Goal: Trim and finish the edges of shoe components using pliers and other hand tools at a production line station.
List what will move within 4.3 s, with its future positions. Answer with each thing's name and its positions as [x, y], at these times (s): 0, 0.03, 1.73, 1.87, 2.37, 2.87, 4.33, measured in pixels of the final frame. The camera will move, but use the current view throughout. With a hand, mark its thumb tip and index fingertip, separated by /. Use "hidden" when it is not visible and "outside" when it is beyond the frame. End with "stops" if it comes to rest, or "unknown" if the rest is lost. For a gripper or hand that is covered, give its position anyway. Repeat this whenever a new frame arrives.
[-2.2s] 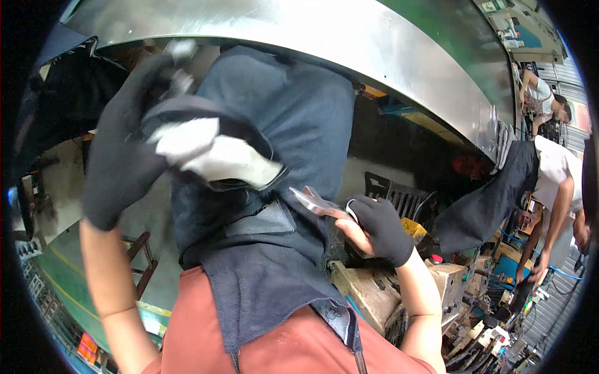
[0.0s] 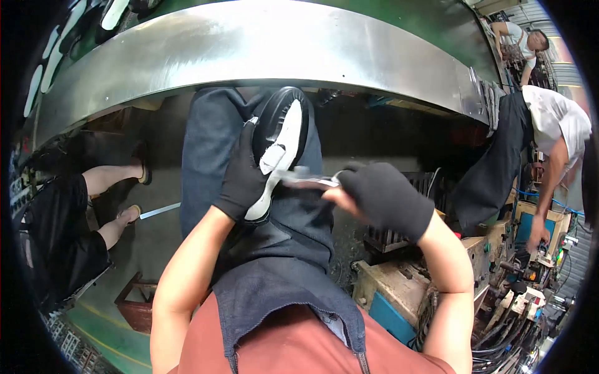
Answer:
metal lasting pliers: [311, 180] [293, 189] [303, 143] [309, 150] [303, 178] [256, 161] [275, 244]
black shoe on a last: [276, 150] [277, 150] outside outside outside outside hidden
black shoe on a last: hidden hidden outside outside [245, 165] [245, 172] [253, 200]
left hand: [275, 150]/[249, 119] [279, 155]/[252, 121] outside [208, 23]/[203, 9] [233, 83]/[262, 102] [217, 80]/[266, 114] [205, 191]/[268, 171]
right hand: [324, 201]/[343, 194] [313, 212]/[333, 200] [310, 150]/[297, 161] [314, 159]/[300, 172] [311, 198]/[291, 216] [256, 184]/[254, 199] [267, 251]/[261, 233]

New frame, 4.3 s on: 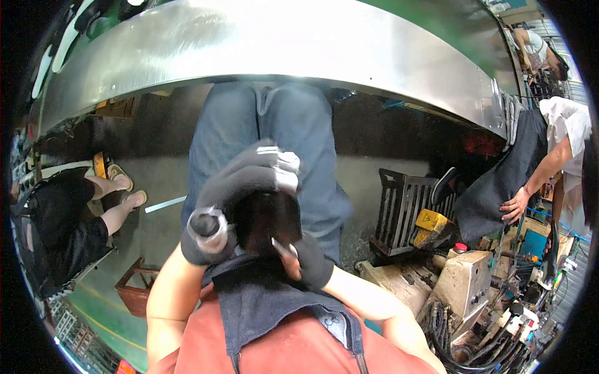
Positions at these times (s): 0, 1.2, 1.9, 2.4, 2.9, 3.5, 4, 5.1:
metal lasting pliers: [283, 249] [292, 167] [306, 193] [283, 213] [304, 237] [292, 191] [301, 206] [305, 192]
black shoe on a last: [268, 217] [277, 167] [277, 169] [279, 167] [286, 165] [285, 148] [283, 140] [292, 156]
left hand: [217, 213]/[284, 182] [278, 161]/[254, 126] [253, 204]/[266, 191] [279, 222]/[252, 178] [272, 184]/[250, 143] [275, 194]/[265, 162] [270, 171]/[245, 139] [262, 149]/[273, 147]
right hand: [274, 255]/[269, 237] [304, 181]/[319, 186] [314, 202]/[316, 216] [294, 228]/[304, 223] [322, 251]/[328, 249] [303, 204]/[320, 193] [311, 227]/[335, 217] [311, 212]/[316, 220]

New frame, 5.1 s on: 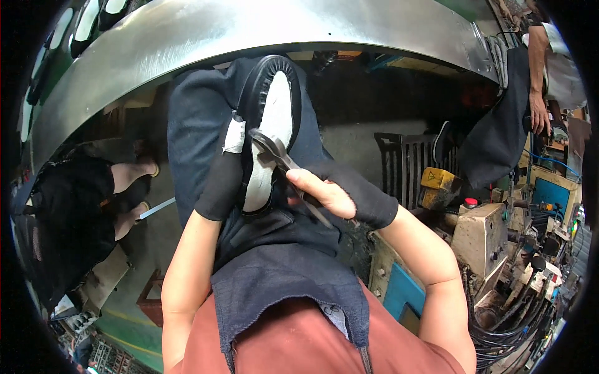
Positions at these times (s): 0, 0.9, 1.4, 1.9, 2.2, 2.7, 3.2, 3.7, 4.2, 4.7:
metal lasting pliers: [283, 163] [241, 278] [316, 194] [293, 142] [292, 139] [312, 138] [298, 175] [236, 134] [242, 142] hidden
black shoe on a last: [270, 131] [271, 135] [248, 149] outside outside stops
black shoe on a last: hidden hidden hidden outside outside outside [197, 173] [207, 158] [204, 163] [256, 228]
left hand: [235, 129]/[250, 126] [282, 178]/[241, 114] [262, 180]/[221, 122] outside outside [183, 19]/[179, 1] [208, 96]/[218, 78] [172, 73]/[225, 79] [184, 83]/[229, 89] [208, 177]/[247, 162]
right hand: [291, 182]/[301, 191] [280, 232]/[286, 215] [315, 201]/[307, 220] [296, 146]/[290, 167] [294, 142]/[287, 165] [312, 143]/[303, 139] [297, 199]/[285, 200] [240, 155]/[242, 177] [242, 170]/[245, 183] [299, 263]/[301, 243]

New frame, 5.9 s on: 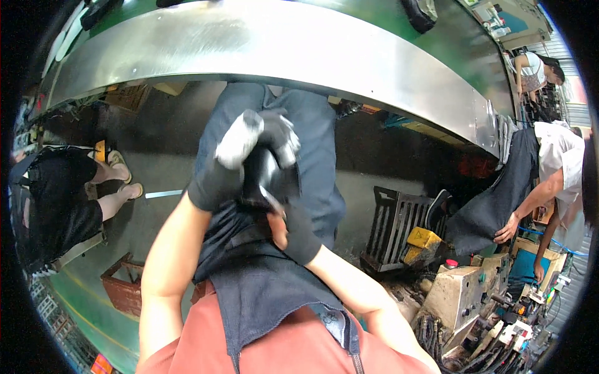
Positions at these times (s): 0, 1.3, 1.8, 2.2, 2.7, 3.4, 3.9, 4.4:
metal lasting pliers: [271, 201] [298, 166] [303, 180] [309, 189] [306, 216] [297, 205] [310, 199] [306, 192]
black shoe on a last: [271, 170] [285, 161] [287, 170] [287, 159] [260, 186] [303, 168] [316, 162] [300, 167]
left hand: [246, 123]/[282, 155] [278, 171]/[260, 134] [273, 182]/[252, 144] [273, 190]/[265, 175] [232, 232]/[223, 175] [284, 217]/[263, 177] [279, 176]/[261, 147] [267, 155]/[279, 153]
right hand: [264, 217]/[263, 211] [304, 176]/[319, 180] [305, 196]/[313, 194] [316, 206]/[319, 214] [323, 230]/[332, 223] [308, 222]/[330, 221] [322, 212]/[336, 218] [313, 207]/[320, 211]

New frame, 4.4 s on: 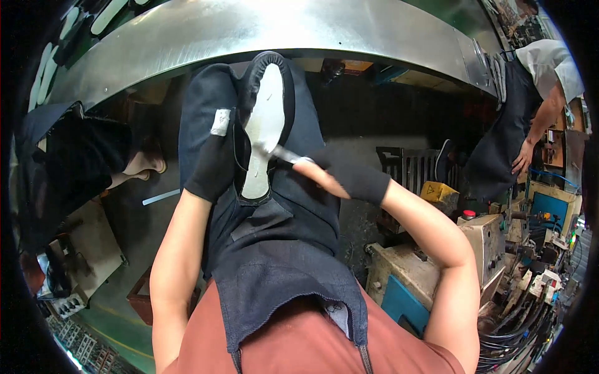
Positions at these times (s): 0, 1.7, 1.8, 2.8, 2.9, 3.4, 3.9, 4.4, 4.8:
metal lasting pliers: [286, 156] [300, 131] [297, 136] [301, 107] [299, 105] [305, 116] [296, 118] [308, 143] [257, 151]
black shoe on a last: [264, 127] [276, 137] [272, 138] outside stops
black shoe on a last: hidden hidden hidden outside outside outside outside [195, 145] [217, 160]
left hand: [237, 128]/[252, 125] [284, 154]/[251, 108] [282, 161]/[247, 110] outside outside outside outside [152, 117]/[154, 97] [190, 74]/[253, 91]
right hand: [295, 169]/[307, 174] [309, 150]/[320, 155] [309, 160]/[321, 163] [307, 100]/[300, 122] [307, 97]/[297, 119] [311, 117]/[308, 112] [299, 121]/[291, 125] [313, 144]/[300, 168] [274, 172]/[268, 194]

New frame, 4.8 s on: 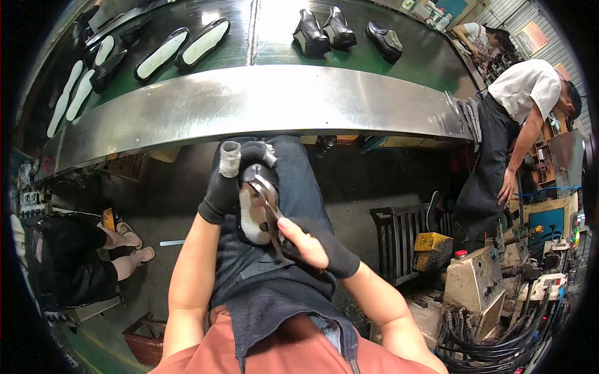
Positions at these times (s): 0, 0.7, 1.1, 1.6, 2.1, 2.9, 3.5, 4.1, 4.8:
metal lasting pliers: [271, 208] hidden hidden [285, 185] [274, 203] [291, 235] [297, 248] [287, 229] [279, 216]
black shoe on a last: [256, 204] [259, 259] [259, 252] [255, 205] [260, 197] [262, 202] [252, 211] [286, 195] [267, 180]
left hand: [232, 148]/[270, 163] [221, 243]/[258, 213] [232, 218]/[260, 209] [255, 208]/[240, 183] [262, 200]/[243, 179] [250, 229]/[258, 228] [233, 256]/[221, 209] [281, 239]/[255, 207] [262, 204]/[240, 183]
right hand: [283, 222]/[277, 240] [286, 296]/[286, 285] [282, 290]/[286, 277] [292, 186]/[286, 197] [285, 210]/[301, 213] [299, 241]/[307, 254] [309, 257]/[316, 252] [299, 235]/[313, 237] [292, 223]/[313, 221]

